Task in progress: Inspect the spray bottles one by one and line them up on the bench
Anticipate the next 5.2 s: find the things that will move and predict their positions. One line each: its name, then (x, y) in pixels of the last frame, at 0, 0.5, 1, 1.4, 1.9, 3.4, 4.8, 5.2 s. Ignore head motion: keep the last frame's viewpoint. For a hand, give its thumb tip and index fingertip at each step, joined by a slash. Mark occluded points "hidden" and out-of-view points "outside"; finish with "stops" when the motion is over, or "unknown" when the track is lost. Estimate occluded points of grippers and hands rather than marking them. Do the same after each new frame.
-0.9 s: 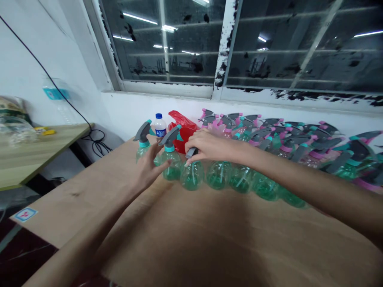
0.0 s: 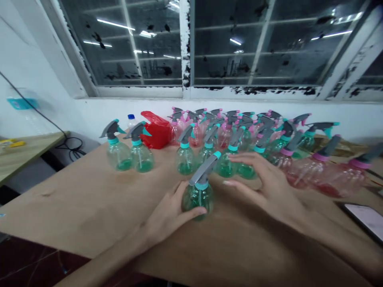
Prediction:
green spray bottle with grey trigger head: (199, 194) (222, 193) (220, 191) (223, 183) (221, 183) stops
left hand: (205, 209)/(199, 183) (235, 196)/(229, 170) (229, 177)/(244, 164) (227, 173)/(241, 163) (227, 175)/(233, 172) (228, 170)/(237, 162) (228, 171)/(234, 169) (226, 171)/(234, 163)
right hand: (227, 185)/(224, 163) (222, 223)/(219, 181) (224, 225)/(214, 178) (240, 211)/(232, 182) (240, 210)/(231, 185) (238, 204)/(231, 186) stops

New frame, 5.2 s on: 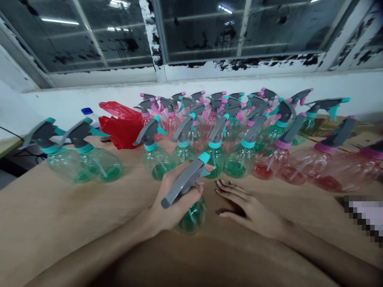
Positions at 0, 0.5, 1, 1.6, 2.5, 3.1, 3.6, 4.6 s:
left hand: (200, 187)/(211, 174) (202, 185)/(214, 171) (204, 184)/(213, 169) (204, 183)/(213, 169) (196, 192)/(210, 181) (194, 193)/(206, 185) (198, 195)/(221, 170) (206, 189)/(216, 177)

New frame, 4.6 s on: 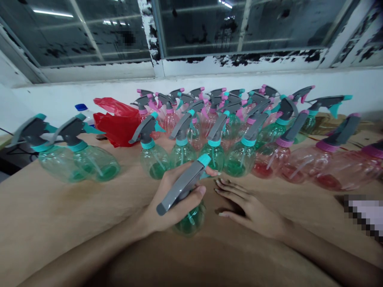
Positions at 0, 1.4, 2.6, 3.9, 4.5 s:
green spray bottle with grey trigger head: (188, 206) (189, 207) (189, 207) (191, 214) (179, 223)
left hand: (205, 189)/(215, 177) (199, 190)/(214, 175) (200, 188)/(209, 183) (210, 201)/(204, 168) (192, 229)/(184, 191)

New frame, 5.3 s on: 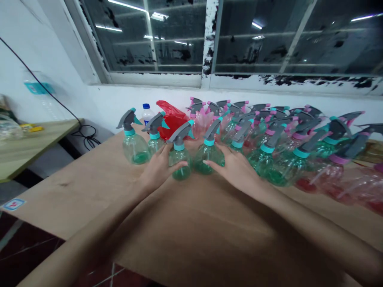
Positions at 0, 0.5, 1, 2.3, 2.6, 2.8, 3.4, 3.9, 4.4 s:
green spray bottle with grey trigger head: (179, 156) (180, 149) (180, 147) (187, 143) stops
green spray bottle with grey trigger head: (208, 152) (208, 152) (207, 154) (265, 202) (251, 191) (248, 188) (240, 179) stops
left hand: (187, 162)/(179, 146) (185, 154)/(179, 138) (187, 154)/(176, 133) (288, 185)/(301, 169) (266, 171)/(279, 162) unknown
right hand: (208, 160)/(214, 139) (201, 156)/(214, 142) (200, 158)/(214, 139) (249, 219)/(252, 186) (262, 219)/(258, 182) (273, 212)/(266, 186) (270, 215)/(260, 191) stops

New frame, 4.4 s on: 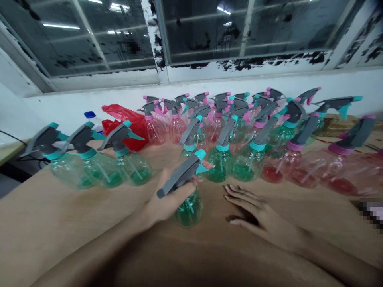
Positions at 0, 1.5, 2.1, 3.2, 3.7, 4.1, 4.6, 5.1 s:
left hand: (195, 180)/(200, 177) (192, 183)/(202, 172) (193, 182)/(198, 160) (193, 180)/(203, 157) (191, 179)/(200, 176) (189, 181)/(201, 175) (191, 176)/(196, 176) (191, 178)/(195, 177)

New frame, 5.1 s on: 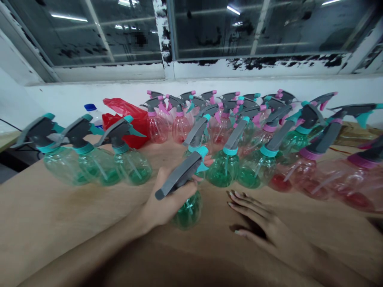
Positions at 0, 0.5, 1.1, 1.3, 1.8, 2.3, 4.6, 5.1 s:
left hand: (195, 182)/(199, 182) (195, 184)/(200, 183) (195, 184)/(205, 178) (196, 184)/(208, 177) (192, 187)/(204, 187) (194, 181)/(200, 183) unknown

